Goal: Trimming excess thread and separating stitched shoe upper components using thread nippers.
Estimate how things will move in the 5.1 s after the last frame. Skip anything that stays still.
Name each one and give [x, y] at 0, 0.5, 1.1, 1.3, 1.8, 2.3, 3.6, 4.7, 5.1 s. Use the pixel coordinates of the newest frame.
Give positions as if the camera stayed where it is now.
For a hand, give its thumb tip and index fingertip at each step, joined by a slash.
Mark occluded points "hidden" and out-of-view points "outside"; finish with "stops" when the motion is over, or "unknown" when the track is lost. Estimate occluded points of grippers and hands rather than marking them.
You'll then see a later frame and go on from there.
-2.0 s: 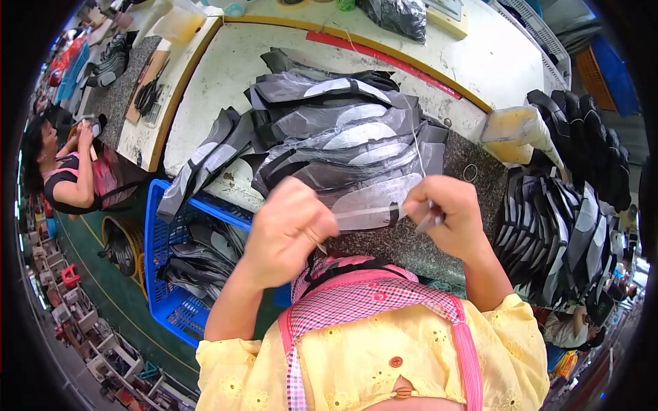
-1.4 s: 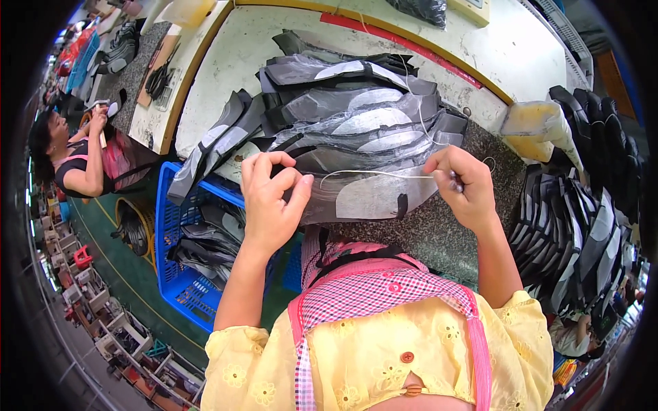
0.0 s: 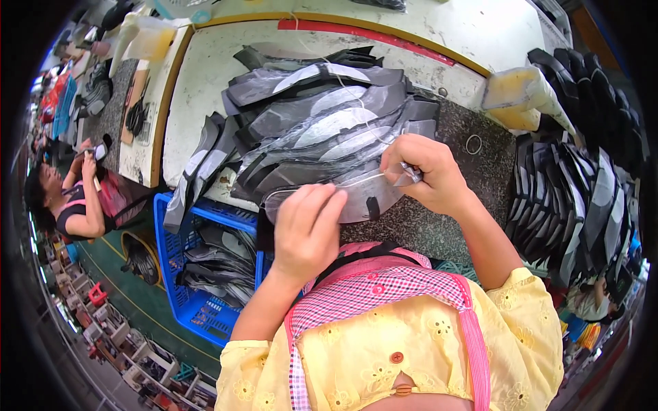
metal thread nippers: [408, 174] [419, 148] [442, 108] [433, 141] [414, 132] [470, 144] [397, 197] [419, 168] [444, 147]
long white thread: [362, 180] [393, 155] [410, 119] [400, 127] [390, 132] [433, 107] [366, 205] [392, 187] [363, 164]
grey shoe upper piece: [352, 198] [390, 181] [399, 174] [366, 185] [361, 186] [354, 186] [353, 136] [203, 165] [203, 165]
left hand: [332, 212]/[339, 192] [383, 196]/[392, 170] [397, 170]/[383, 164] [402, 107]/[383, 104] [405, 104]/[388, 102] [460, 166]/[446, 162] [330, 140]/[331, 144] [348, 167]/[342, 125] [309, 188]/[300, 196]
right hand: [395, 173]/[401, 168] [410, 153]/[422, 141] [440, 101]/[451, 92] [431, 150]/[442, 130] [413, 137]/[414, 131] [476, 167]/[429, 100] [389, 182]/[396, 180] [414, 164]/[413, 154] [420, 148]/[429, 147]

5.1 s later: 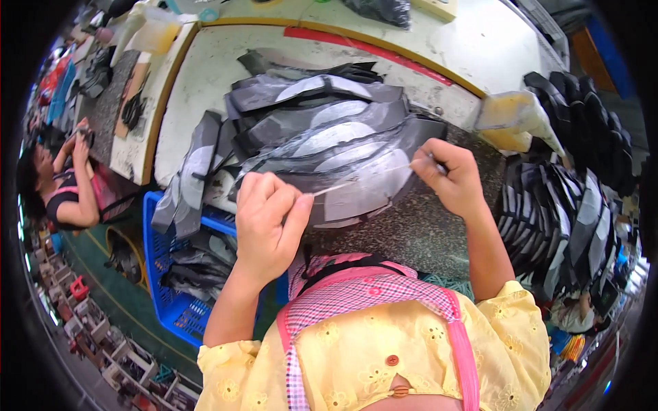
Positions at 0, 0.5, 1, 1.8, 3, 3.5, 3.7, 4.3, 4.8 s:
metal thread nippers: [437, 165] [415, 172] [404, 157] [391, 126] [402, 92] [441, 109] [421, 138] [442, 129] hidden
long white thread: [360, 179] [346, 176] [349, 174] [374, 139] [392, 121] [403, 107] [382, 124] [425, 106] [445, 175]
grey shoe upper piece: [355, 191] [355, 191] [355, 191] [382, 168] [385, 170] [359, 178] [351, 184] [358, 177] [422, 167]
left hand: [308, 200]/[298, 207] [295, 179]/[283, 185] [300, 166]/[296, 155] [381, 189]/[376, 155] [385, 183]/[380, 145] [397, 128]/[378, 113] [406, 109]/[389, 104] [416, 102]/[399, 100] [432, 171]/[423, 160]
right hand: [414, 166]/[423, 165] [402, 172]/[404, 167] [394, 163]/[397, 165] [384, 138]/[400, 129] [403, 100]/[408, 98] [428, 113]/[443, 97] [417, 143]/[423, 132] [438, 130]/[436, 125] [458, 186]/[454, 189]

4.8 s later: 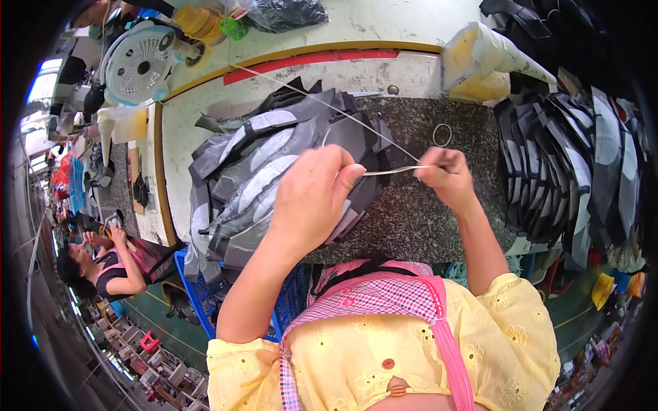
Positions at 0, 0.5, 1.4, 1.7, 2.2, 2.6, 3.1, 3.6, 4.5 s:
metal thread nippers: hidden hidden hidden hidden [370, 259] [322, 169] [309, 185] [339, 152] [344, 122]
long white thread: [394, 171] [400, 140] [350, 161] [347, 159] [292, 275] [240, 214] [242, 213] [286, 178] [322, 130]
grey shoe upper piece: [344, 180] [319, 177] [296, 137] [102, 317] [196, 230] stops
grey shoe upper piece: hidden hidden [294, 203] [294, 203] [294, 203] [294, 203] [294, 203] [302, 197] [318, 191]
left hand: [359, 180]/[344, 172] [301, 199]/[299, 182] [256, 172]/[248, 169] [81, 332]/[84, 335] [331, 275]/[311, 225] [239, 220]/[238, 229] [235, 215]/[227, 217] [279, 213]/[274, 187] [320, 149]/[311, 142]
right hand: [425, 171]/[424, 175] [400, 192]/[397, 196] [331, 195]/[331, 192] [338, 192]/[335, 188] [361, 252]/[346, 249] [308, 179]/[313, 172] [300, 190]/[301, 182] [334, 157]/[343, 150] [339, 128]/[353, 119]

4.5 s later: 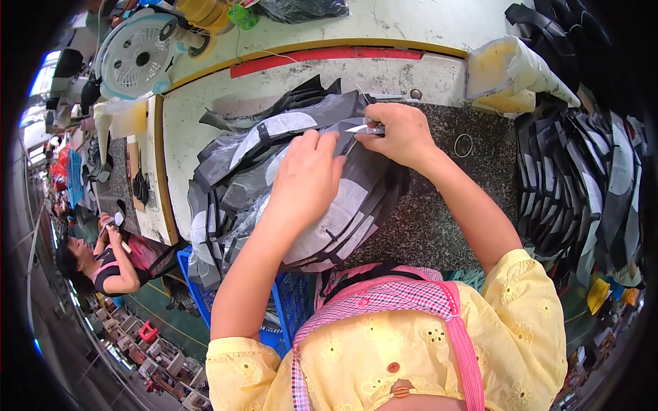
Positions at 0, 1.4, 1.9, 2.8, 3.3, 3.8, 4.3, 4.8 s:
metal thread nippers: [367, 129] [402, 138] [372, 197] [415, 131] [480, 148] [476, 197] [467, 248] [442, 295]
long white thread: [350, 144] [396, 118] [396, 118] [391, 112] [392, 100] [345, 136] [392, 239] [322, 298]
grey shoe upper piece: [337, 203] [389, 250] [115, 307] [196, 253] [196, 253] hidden hidden hidden
grey shoe upper piece: [269, 195] [269, 195] [300, 215] [325, 191] [330, 215] [169, 259] [205, 229] [205, 229]
grey shoe upper piece: hidden hidden hidden hidden hidden [313, 229] [332, 241] [319, 254]
left hand: [343, 160]/[332, 152] [381, 243]/[377, 236] [61, 302]/[63, 289] [349, 169]/[332, 133] [335, 207]/[334, 201] [132, 326]/[133, 308] [351, 206]/[341, 193] [369, 291]/[385, 284]
right hand: [361, 135]/[376, 126] [411, 156]/[403, 129] [368, 206]/[359, 176] [413, 137]/[418, 123] [449, 159]/[449, 167] [376, 165]/[380, 173] [452, 256]/[459, 254] [382, 309]/[369, 296]

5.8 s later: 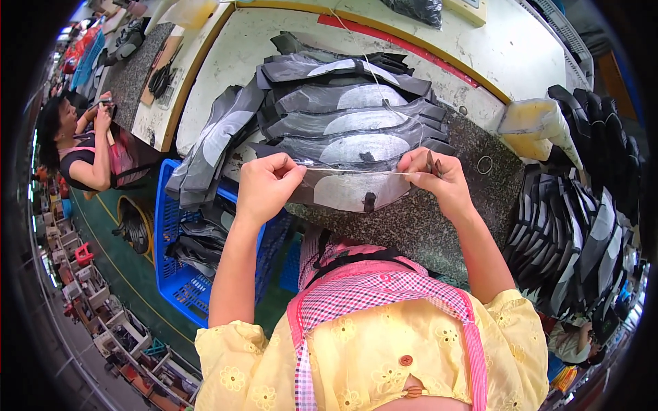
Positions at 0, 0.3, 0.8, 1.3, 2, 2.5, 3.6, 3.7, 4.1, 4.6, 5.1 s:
metal thread nippers: [432, 166] [423, 166] [429, 164] [429, 153] [430, 154] [429, 145] [456, 165] [451, 165] [451, 128] [423, 83] [417, 205]
long white thread: [356, 172] [348, 168] [392, 168] [406, 155] [417, 138] [414, 132] [428, 134] [428, 133] [414, 112] [388, 48] [388, 112]
grey shoe upper piece: [356, 192] [353, 188] [377, 185] [387, 185] [392, 185] [398, 188] [396, 192] [396, 191] [191, 137] [211, 132] [206, 139]
left hand: [303, 168]/[296, 176] [286, 160]/[271, 166] [373, 200]/[376, 174] [384, 181]/[396, 164] [391, 185]/[395, 153] [395, 197]/[398, 187] [399, 201]/[403, 184] [399, 201]/[404, 184] [178, 170]/[170, 128] [205, 105]/[198, 102] [424, 228]/[421, 226]
right hand: [410, 178]/[412, 178] [402, 176]/[405, 173] [408, 173]/[409, 173] [413, 153]/[421, 150] [428, 162]/[433, 148] [423, 152]/[424, 140] [457, 175]/[456, 159] [453, 173]/[452, 158] [440, 131]/[444, 109] [409, 94]/[412, 98] [409, 185]/[394, 170]

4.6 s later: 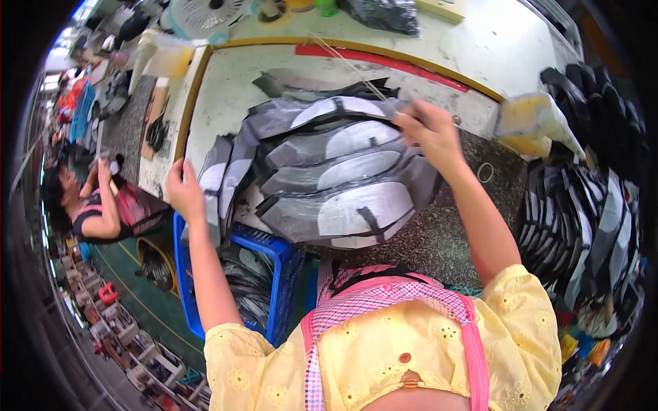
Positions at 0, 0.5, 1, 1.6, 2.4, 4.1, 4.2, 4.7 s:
metal thread nippers: [408, 111] [410, 254] [448, 159] [462, 146] [466, 162] [369, 200] [371, 200] [387, 175]
long white thread: [365, 81] [371, 164] [359, 179] [379, 179] [409, 176] [331, 198] [333, 198] [349, 184]
left hand: [201, 162]/[194, 159] [423, 266]/[421, 261] [293, 192]/[293, 207] [306, 195]/[295, 207] [378, 201]/[377, 169] [301, 195]/[293, 202] [303, 195]/[292, 204] [318, 216]/[321, 192]
right hand: [395, 126]/[399, 129] [401, 235]/[384, 226] [428, 166]/[431, 167] [449, 164]/[451, 166] [442, 173]/[451, 175] [373, 201]/[371, 191] [373, 202]/[373, 190] [384, 181]/[389, 174]

